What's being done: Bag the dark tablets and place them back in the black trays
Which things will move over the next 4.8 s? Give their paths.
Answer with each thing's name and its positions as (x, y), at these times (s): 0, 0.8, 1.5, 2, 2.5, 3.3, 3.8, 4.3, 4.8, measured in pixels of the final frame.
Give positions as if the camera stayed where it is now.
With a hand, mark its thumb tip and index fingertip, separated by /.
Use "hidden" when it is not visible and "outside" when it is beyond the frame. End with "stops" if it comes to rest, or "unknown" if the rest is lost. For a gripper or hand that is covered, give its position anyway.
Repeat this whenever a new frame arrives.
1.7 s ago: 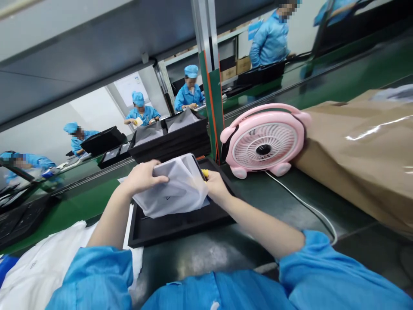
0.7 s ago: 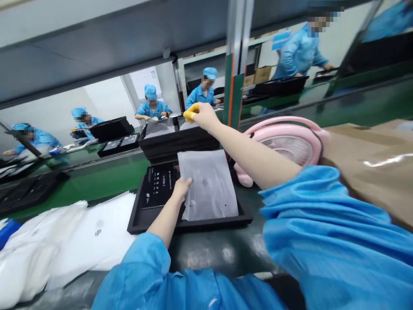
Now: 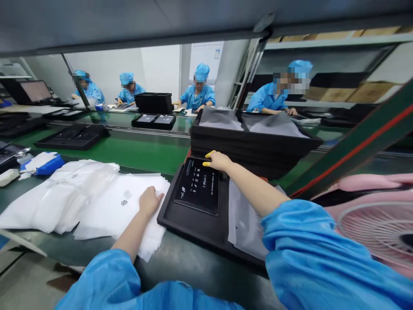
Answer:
dark tablet: (253, 220) (253, 220) (253, 220) (253, 220) (253, 220) (253, 220) (253, 220) (253, 220) (272, 224)
translucent white bag: (250, 220) (250, 220) (250, 220) (250, 220) (250, 220) (250, 220) (250, 220) (250, 220) (261, 216)
dark tablet: (197, 185) (209, 180) (258, 220) (245, 227) (210, 211) (207, 190) (211, 188) (199, 196) (207, 207)
translucent white bag: (129, 207) (144, 192) (177, 217) (192, 216) (203, 203) (212, 193) (221, 193) (204, 200) (215, 214)
black tray: (223, 220) (223, 220) (223, 220) (223, 220) (223, 220) (223, 220) (223, 220) (223, 220) (236, 219)
left hand: (160, 193)/(155, 192) (130, 179)/(132, 181) (176, 191)/(178, 197) (207, 192)/(204, 187) unknown
right hand: (204, 164)/(206, 158) (203, 159)/(206, 153) (270, 221)/(266, 218) (249, 224)/(243, 219) (233, 214)/(230, 212) (273, 162)/(269, 156) (226, 132)/(227, 131) (321, 231)/(308, 225) (312, 254)/(298, 249)

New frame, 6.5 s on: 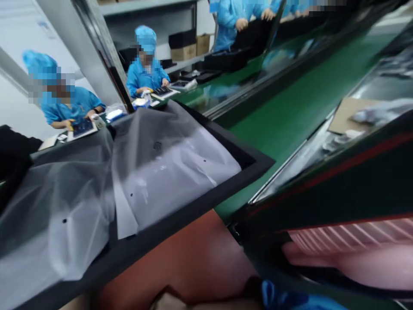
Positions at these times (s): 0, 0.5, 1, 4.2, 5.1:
translucent white bag: (58, 211) (172, 145) (242, 105) (242, 105) hidden
black tray: (113, 202) (201, 144) (256, 108) (256, 108) hidden
stack of black trays: (129, 241) (209, 171) (259, 128) stops
reddish-brown board: (187, 263) (187, 263) (187, 263) (163, 247) (138, 193)

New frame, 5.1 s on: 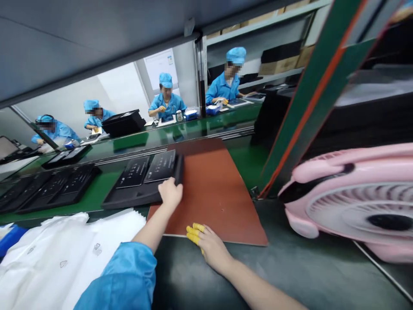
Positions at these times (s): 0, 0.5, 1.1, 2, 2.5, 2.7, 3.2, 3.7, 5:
black tray: (145, 179) (206, 216) stops
dark tablet: (161, 166) (218, 191) (218, 191) (227, 187) (225, 185) (254, 185) (239, 269) (206, 307) (170, 275)
translucent white bag: hidden hidden (101, 269) (114, 262) (89, 276) (120, 283) (135, 287) (120, 306) (170, 282)
dark tablet: (134, 171) (170, 191) stops
left hand: (177, 185)/(174, 185) (214, 245)/(214, 229) (130, 247)/(125, 248) (132, 245)/(133, 253) (115, 244)/(119, 248) (159, 279)/(159, 291) (179, 276)/(174, 270) (129, 260)/(131, 270) outside

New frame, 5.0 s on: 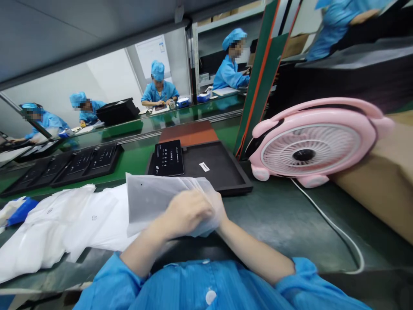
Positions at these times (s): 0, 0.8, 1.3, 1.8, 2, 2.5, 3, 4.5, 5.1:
dark tablet: (169, 202) (192, 199) (198, 157) (211, 166) stops
translucent white bag: (169, 204) (194, 199) (198, 157) (212, 166) stops
left hand: (202, 208)/(203, 211) (165, 203)/(162, 208) (185, 157)/(183, 157) (200, 163)/(191, 155) (157, 181)/(153, 173) (98, 215)/(100, 217) (113, 211)/(119, 212) (116, 213)/(113, 207) (68, 188)/(74, 192)

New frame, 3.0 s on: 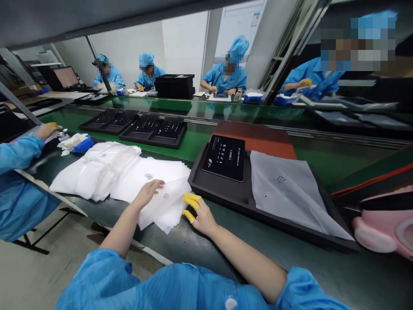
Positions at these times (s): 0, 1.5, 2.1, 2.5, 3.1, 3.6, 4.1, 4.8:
dark tablet: (225, 158) (225, 158) (225, 158) (227, 158) (229, 156) (296, 133) (303, 226) (269, 228)
translucent white bag: (165, 196) (165, 196) (165, 196) (169, 188) (188, 181) (199, 225) (200, 229) (236, 237)
left hand: (159, 182)/(161, 184) (158, 184)/(155, 176) (132, 142)/(134, 148) (173, 186)/(172, 196) (175, 187)/(173, 197) (215, 231)/(222, 225) (215, 224)/(216, 228) (192, 188)/(192, 196)
right hand: (185, 212)/(182, 201) (181, 217)/(176, 207) (182, 218)/(178, 210) (223, 152)/(220, 145) (225, 130)/(233, 128) (342, 129)/(345, 128) (397, 264)/(392, 251) (342, 264)/(340, 257)

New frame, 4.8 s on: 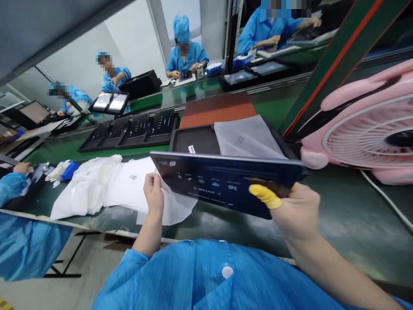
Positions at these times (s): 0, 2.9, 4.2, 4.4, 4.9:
dark tablet: (223, 183) (185, 143) (199, 164) stops
translucent white bag: (166, 196) (186, 141) (200, 165) (197, 170) (197, 170)
black tray with two tablets: (148, 129) (148, 129) (147, 132) (148, 129) (163, 133)
left hand: (156, 174)/(158, 181) (167, 130)/(165, 131) (180, 128)/(174, 129) (176, 123)/(171, 126) (189, 125)/(184, 132)
right hand: (248, 186)/(253, 183) (207, 94)/(214, 99) (195, 122)/(196, 120) (198, 125)/(199, 124) (189, 120)/(189, 125)

